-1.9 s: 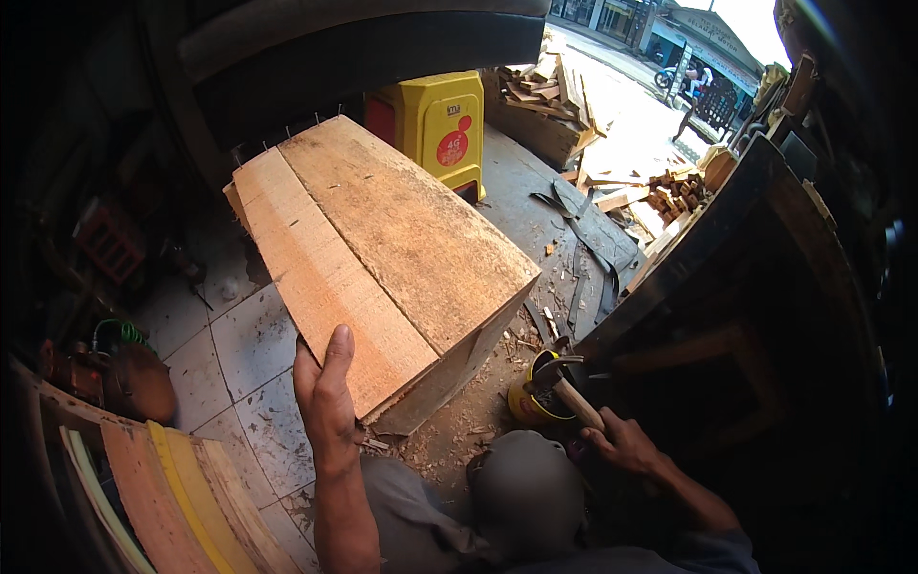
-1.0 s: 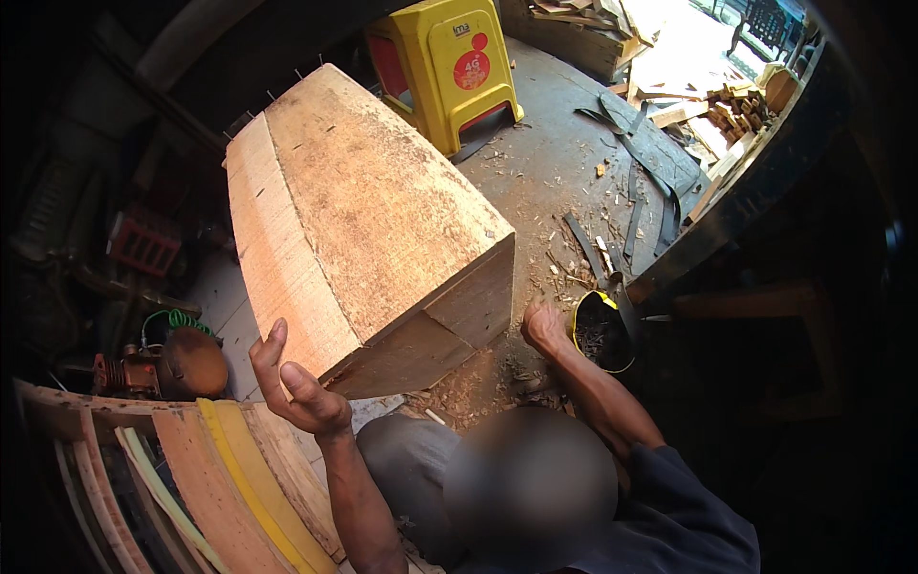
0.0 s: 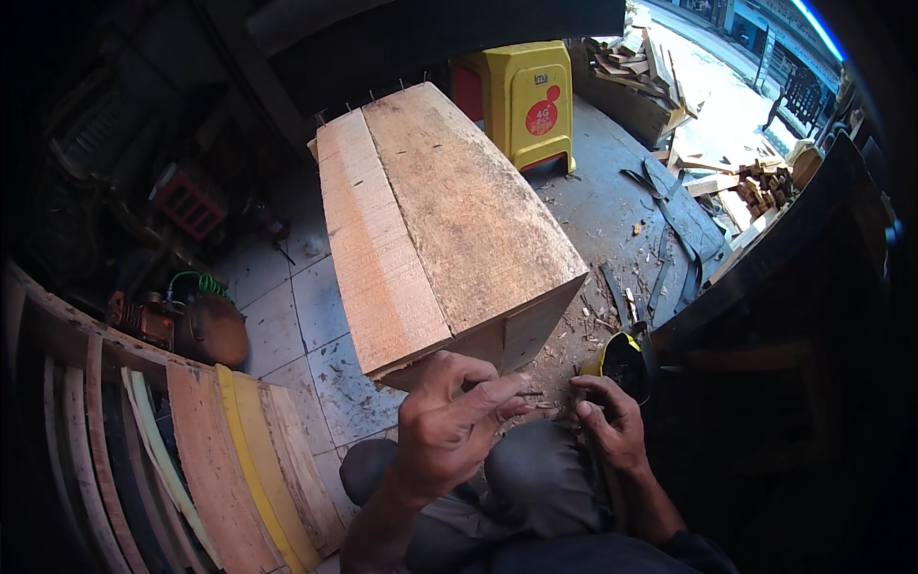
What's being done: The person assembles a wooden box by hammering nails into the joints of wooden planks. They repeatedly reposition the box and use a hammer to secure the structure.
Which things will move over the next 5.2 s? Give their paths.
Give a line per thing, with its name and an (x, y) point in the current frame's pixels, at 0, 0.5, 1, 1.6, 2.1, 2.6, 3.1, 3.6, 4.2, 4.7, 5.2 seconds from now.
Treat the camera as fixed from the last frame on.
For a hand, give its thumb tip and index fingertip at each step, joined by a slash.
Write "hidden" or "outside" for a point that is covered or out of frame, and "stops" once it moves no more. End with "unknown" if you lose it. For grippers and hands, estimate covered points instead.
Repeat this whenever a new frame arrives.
claw hammer with wooden handle: hidden hidden (628, 345) (632, 277) (579, 368) (649, 340) (646, 165) (716, 283) (628, 282) (871, 201) (631, 272)
wooden plank box: (438, 237) (438, 237) (438, 237) (438, 237) (438, 237) (438, 237) (430, 221) (441, 218) (421, 226) (447, 225) (416, 227)
dark metal nail: (529, 393) (498, 270) (505, 278) (523, 282) (505, 293) stops
left hand: (515, 396)/(520, 369) (514, 282)/(488, 280) (521, 284)/(501, 277) (513, 307)/(498, 274) (475, 349)/(463, 254) (523, 334)/(466, 256) (538, 324)/(511, 246) (548, 306)/(533, 264) (545, 287)/(528, 271) (537, 326)/(487, 248) (519, 325)/(471, 254)
right hand: (577, 408)/(574, 392) (602, 467)/(612, 448) (648, 426)/(656, 375) (685, 375)/(678, 296) (598, 377)/(613, 368) (628, 374)/(643, 350) (714, 271)/(719, 255) (702, 372)/(720, 331) (679, 353)/(705, 329) (722, 354)/(739, 334) (684, 345)/(720, 339)

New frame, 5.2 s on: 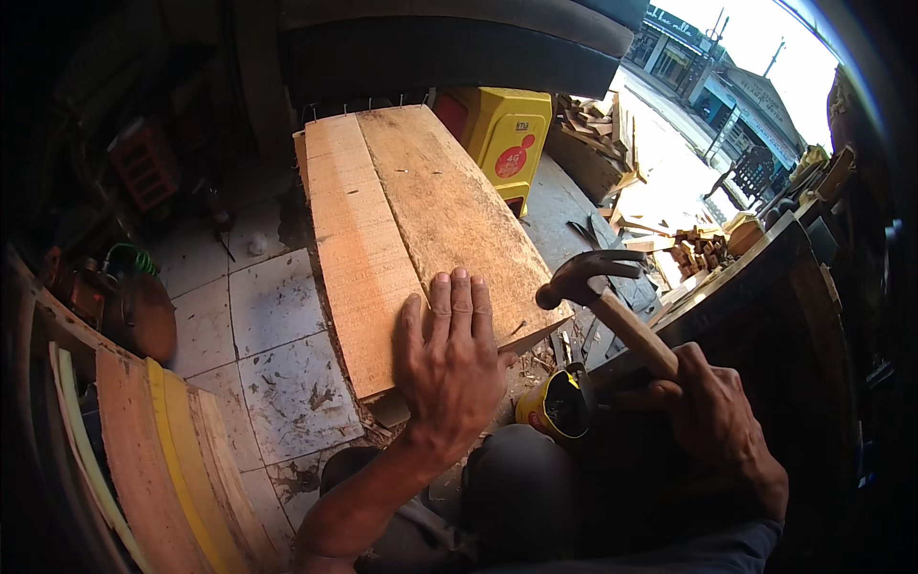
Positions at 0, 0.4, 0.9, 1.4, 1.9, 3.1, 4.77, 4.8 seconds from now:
claw hammer with wooden handle: (625, 321) (863, 329) (630, 343) (825, 372) (514, 453) (502, 431) (521, 436) (521, 436)
wooden plank box: (419, 247) (440, 246) (433, 245) (425, 251) (442, 267) stops
left hand: (505, 357)/(477, 285) (520, 358)/(494, 285) (508, 355)/(486, 263) (480, 361)/(475, 256) (430, 354)/(413, 306) (350, 349)/(372, 321) (412, 405)/(393, 362) (450, 426)/(429, 382)
right hand: (669, 382)/(690, 380) (738, 389)/(729, 381) (666, 399)/(694, 397) (658, 417)/(671, 405) (511, 474)/(516, 475) (492, 444)/(489, 437) (561, 366)/(557, 363) (553, 383)/(549, 377)

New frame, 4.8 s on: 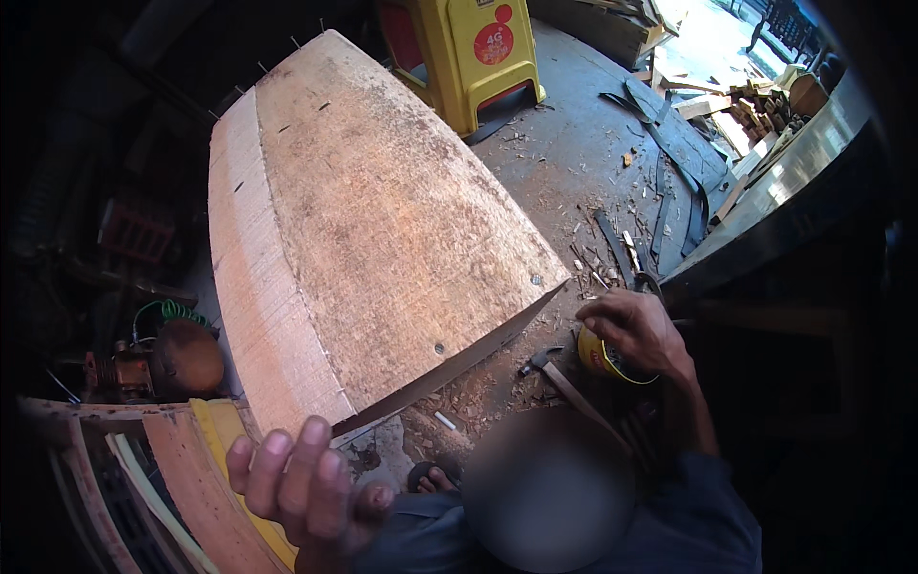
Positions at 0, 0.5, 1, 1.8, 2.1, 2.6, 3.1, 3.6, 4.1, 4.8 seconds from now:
claw hammer with wooden handle: (567, 390) (570, 375) (573, 366) (565, 289) (566, 298) (703, 238) (650, 180) (611, 144) (581, 122) hidden
wooden plank box: (366, 244) (366, 244) (366, 244) (366, 244) (366, 244) (366, 244) (334, 252) (335, 245) (349, 242) (335, 238)
dark metal nail: (579, 321) (445, 491) (380, 321) (385, 337) (393, 343) (373, 373) stops
left hand: (363, 493)/(332, 434) (458, 487)/(451, 474) (392, 321)/(386, 304) (402, 328)/(399, 309) (410, 332)/(407, 315) (304, 395)/(217, 367) (270, 391)/(306, 382) (274, 392)/(309, 391) (284, 378)/(313, 358) (285, 376)/(314, 358)
right hand: (594, 316)/(588, 306) (530, 408)/(529, 367) (577, 406)/(592, 390) (681, 448)/(686, 320) (712, 443)/(718, 327) (714, 419)/(738, 297) (523, 217)/(540, 239) (526, 222)/(546, 230) (632, 168)/(617, 155) unknown

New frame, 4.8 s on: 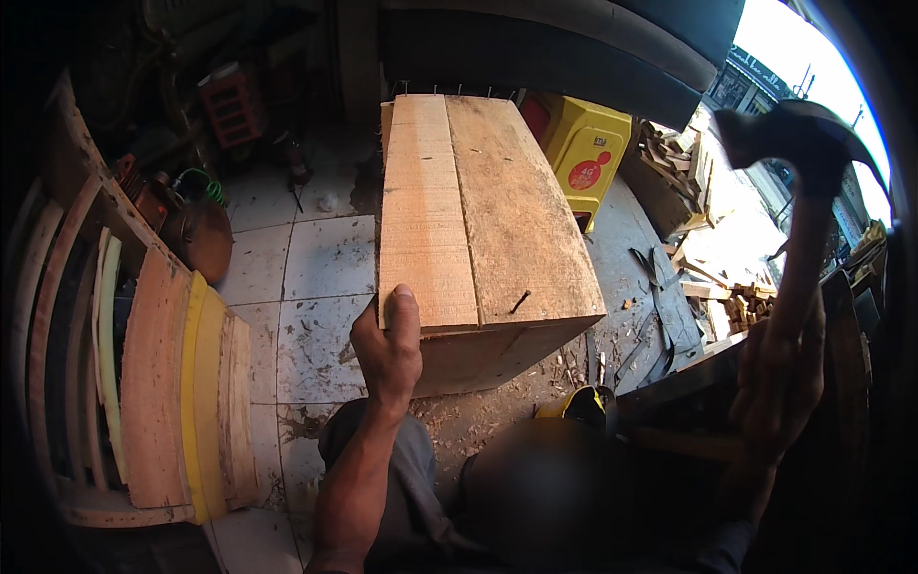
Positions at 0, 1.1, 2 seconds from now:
claw hammer with wooden handle: (803, 237) (716, 319) (613, 315)
left hand: (400, 290)/(410, 297) (407, 291)/(418, 303) (397, 291)/(406, 321)
right hand: (733, 350)/(750, 284) (702, 396)/(713, 338) (647, 402)/(651, 352)

